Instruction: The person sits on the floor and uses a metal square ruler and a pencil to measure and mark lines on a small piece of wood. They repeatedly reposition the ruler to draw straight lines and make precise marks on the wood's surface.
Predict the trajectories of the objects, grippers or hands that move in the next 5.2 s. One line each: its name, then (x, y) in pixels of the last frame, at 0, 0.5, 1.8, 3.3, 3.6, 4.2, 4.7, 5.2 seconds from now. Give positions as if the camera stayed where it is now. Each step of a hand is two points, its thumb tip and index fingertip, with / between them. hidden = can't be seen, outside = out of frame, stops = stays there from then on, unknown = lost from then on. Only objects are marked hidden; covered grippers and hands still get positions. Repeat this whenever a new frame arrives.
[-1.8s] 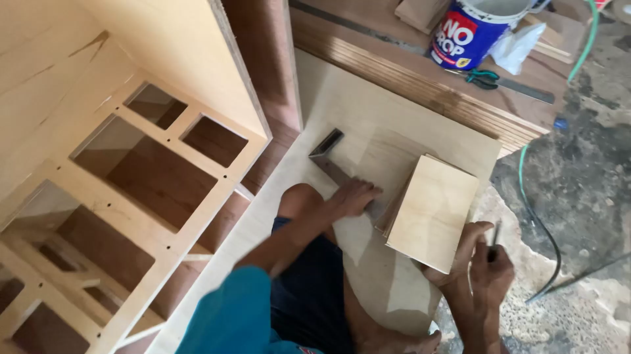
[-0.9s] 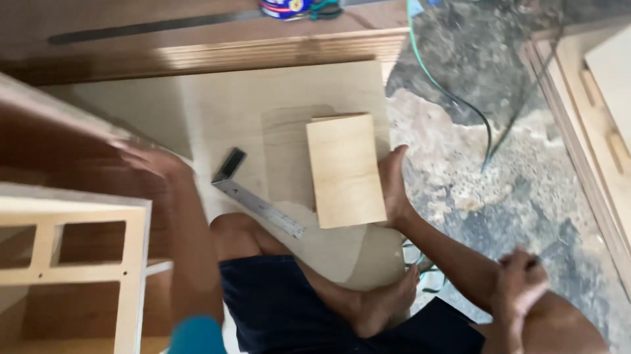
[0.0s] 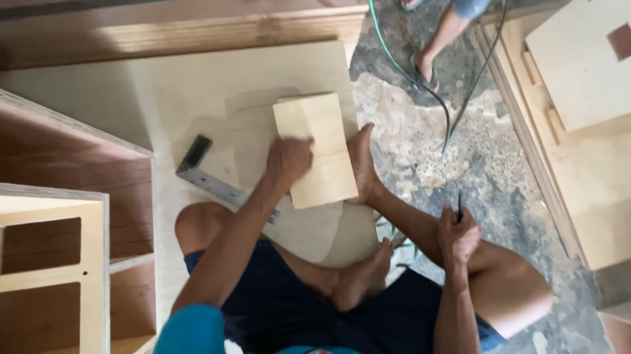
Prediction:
metal try square with black handle: (214, 186) (214, 186) (214, 197) (215, 200) (194, 200) (189, 207) (213, 202) (212, 210)
black pencil: (459, 209) (393, 224) (351, 216) (386, 200) (380, 194) stops
left hand: (306, 143)/(306, 144) (252, 182)/(254, 171) (266, 196)/(268, 191) (270, 222)/(274, 206) (267, 204)/(265, 204) (249, 169)/(245, 166) (285, 183)/(268, 171) (291, 197)/(282, 175)
right hand: (449, 207)/(453, 224) (377, 217)/(387, 222) (330, 212)/(330, 212) (367, 198)/(369, 203) (357, 192)/(364, 202) (357, 193)/(362, 201) (356, 192)/(359, 201) (360, 193)/(364, 202)

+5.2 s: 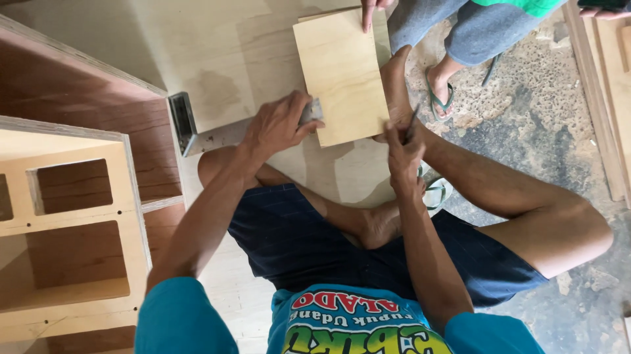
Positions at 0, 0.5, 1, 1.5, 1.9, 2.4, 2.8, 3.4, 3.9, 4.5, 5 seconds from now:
metal try square with black handle: (235, 132) (235, 139) (235, 136) (221, 118) (241, 128) stops
black pencil: (411, 125) (349, 110) (332, 104) (351, 95) (333, 96) (358, 93) (371, 83) (363, 81) (364, 79) (352, 78) (356, 88)
left hand: (319, 122)/(309, 97) (313, 133)/(313, 111) (301, 130)/(296, 112) (305, 107)/(293, 108) (311, 124)/(309, 99) (310, 121)/(309, 98) (307, 120)/(303, 103) (308, 123)/(305, 99) stops
right hand: (393, 122)/(396, 132) (337, 117)/(339, 103) (328, 117)/(329, 105) (327, 109)/(334, 106) (323, 110)/(334, 103) (363, 96)/(364, 84) (361, 86)/(361, 72) (335, 96)/(337, 90) (334, 95)/(340, 92) (324, 89)/(334, 90) (330, 91)/(340, 97)

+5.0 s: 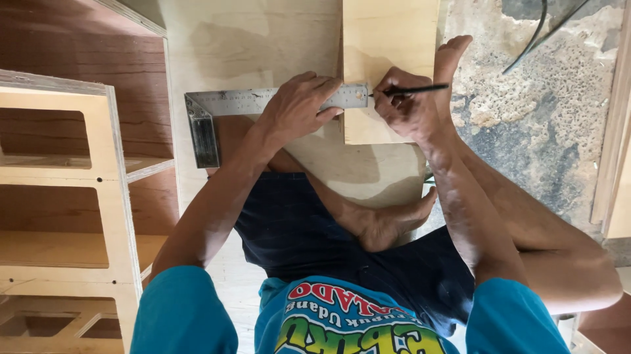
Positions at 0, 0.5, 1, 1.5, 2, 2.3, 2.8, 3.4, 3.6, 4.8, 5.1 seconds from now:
metal try square with black handle: (256, 101) (259, 102) (253, 123) (261, 192) (251, 171) (239, 152) (228, 85) (235, 83) (231, 85) (235, 89) (235, 89)
black pencil: (409, 90) (411, 87) (418, 66) (416, 105) (453, 58) (449, 51) (449, 54) (420, 74) (379, 78) (386, 63) (385, 65)
small light plywood piece: (389, 68) (389, 68) (389, 68) (410, 86) (397, 95) (391, 79) (392, 73) stops
second light plywood piece: hidden hidden hidden (409, 32) (416, 14) stops
left hand: (336, 107)/(338, 79) (336, 110)/(340, 82) (335, 126)/(335, 107) (326, 158)/(312, 134) (322, 150)/(317, 124) (310, 127)/(305, 102) (306, 93)/(309, 69) (312, 93)/(313, 68) (312, 95)/(312, 67) (314, 95)/(319, 71) (313, 96)/(317, 70)
right hand: (377, 87)/(386, 96) (378, 90)/(382, 95) (396, 51)/(386, 46) (418, 76)/(450, 60) (426, 48)/(451, 24) (423, 29)/(461, 10) (427, 29)/(462, 19) (370, 73)/(376, 34) (348, 80)/(350, 66) (351, 67)/(355, 77) (352, 66)/(356, 76)

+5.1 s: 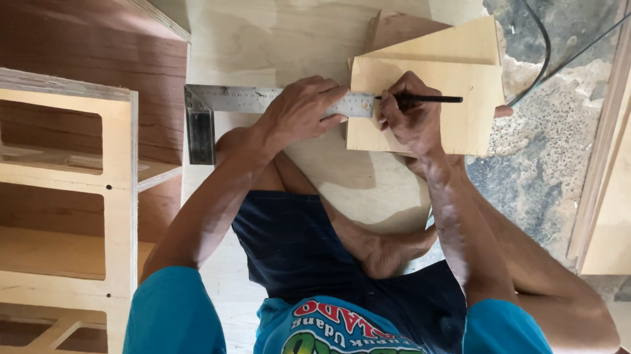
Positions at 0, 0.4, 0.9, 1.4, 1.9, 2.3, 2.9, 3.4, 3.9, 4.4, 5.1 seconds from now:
metal try square with black handle: (260, 100) (262, 100) (261, 100) (259, 99) (259, 99) (259, 96) (244, 182) (280, 233) (261, 190) (258, 123) (265, 108)
black pencil: (419, 98) (420, 96) (423, 97) (421, 100) (419, 98) (417, 97) (451, 129) (435, 130) (413, 168) (434, 167) (443, 125)
small light plywood piece: (423, 106) (423, 106) (423, 106) (423, 106) (423, 106) (423, 106) (415, 109) (410, 101) (405, 120) (400, 118) (399, 115)
left hand: (339, 116)/(346, 91) (341, 116)/(347, 90) (343, 116)/(348, 91) (342, 116)/(346, 92) (341, 115)/(345, 92) (341, 114)/(346, 90) (311, 163)/(303, 129) (336, 212)/(324, 187) (326, 172)/(316, 144) (333, 135)/(339, 109) (343, 128)/(350, 104)
right hand: (385, 95)/(388, 105) (385, 94)/(387, 103) (384, 97)/(388, 108) (383, 97)/(387, 110) (382, 96)/(387, 107) (379, 102)/(383, 110) (424, 166)/(435, 86) (399, 158)/(434, 85) (393, 153)/(439, 124) (418, 133)/(447, 114) (436, 98)/(414, 89)

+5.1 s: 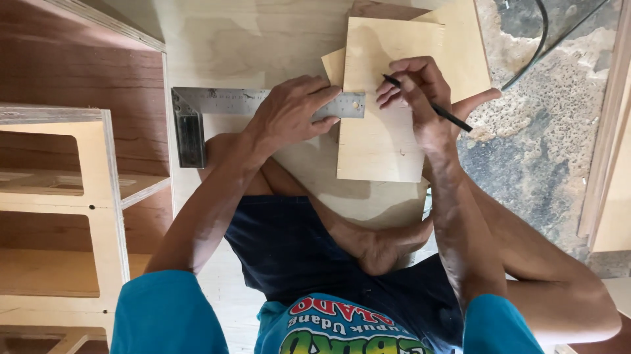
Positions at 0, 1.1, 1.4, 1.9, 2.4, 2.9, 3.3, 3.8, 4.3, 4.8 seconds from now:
metal try square with black handle: (250, 102) (248, 98) (249, 100) (250, 99) (250, 98) (249, 98) (249, 98) (258, 214) (271, 232) (256, 155)
black pencil: (428, 103) (421, 98) (418, 99) (416, 97) (413, 95) (413, 96) (412, 91) (418, 71) (459, 97) (403, 149)
small light plywood piece: (388, 99) (388, 99) (388, 99) (388, 99) (388, 99) (388, 99) (388, 99) (391, 101) (408, 88) (417, 107)
left hand: (331, 116)/(336, 91) (330, 117)/(335, 90) (333, 116)/(337, 91) (335, 116)/(338, 91) (335, 114)/(336, 91) (333, 114)/(337, 90) (335, 114)/(337, 91) (314, 203)/(307, 168) (331, 211)/(317, 186) (346, 147)/(345, 115)
right hand: (418, 76)/(396, 69) (376, 98)/(382, 92) (373, 95)/(377, 100) (373, 94)/(377, 99) (373, 91)/(377, 98) (372, 99)/(377, 104) (372, 104)/(374, 109) (402, 59)/(413, 17) (450, 79)/(479, 70) (372, 169)/(384, 106)

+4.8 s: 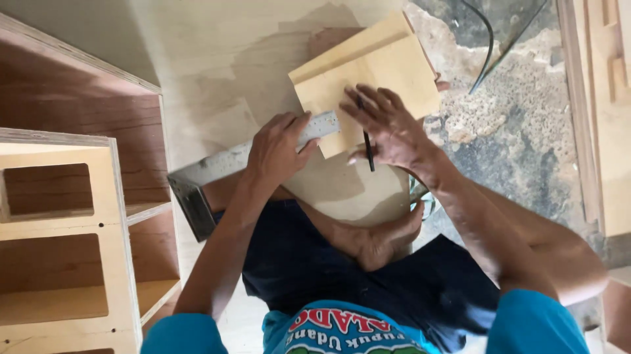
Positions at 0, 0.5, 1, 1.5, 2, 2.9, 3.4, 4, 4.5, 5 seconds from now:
metal try square with black handle: (237, 158) (217, 136) (243, 130) (246, 128) (243, 125) stops
black pencil: (365, 135) (361, 101) (345, 104) (345, 104) (345, 103) (385, 73) (381, 79) (376, 76) stops
small light plywood piece: (368, 96) (360, 74) (355, 69) stops
left hand: (316, 142)/(310, 114) (292, 123)/(286, 99) (292, 129)/(286, 101) (299, 124)/(295, 96) (298, 117)/(295, 96) stops
right hand: (341, 157)/(341, 102) (333, 120)/(337, 80) (320, 109)/(319, 85) (320, 104)/(323, 79) (322, 103)/(321, 80) (355, 75)/(354, 65) (348, 79)/(352, 82) (343, 75)/(349, 81) (342, 77)/(350, 84) (348, 81)/(351, 83)

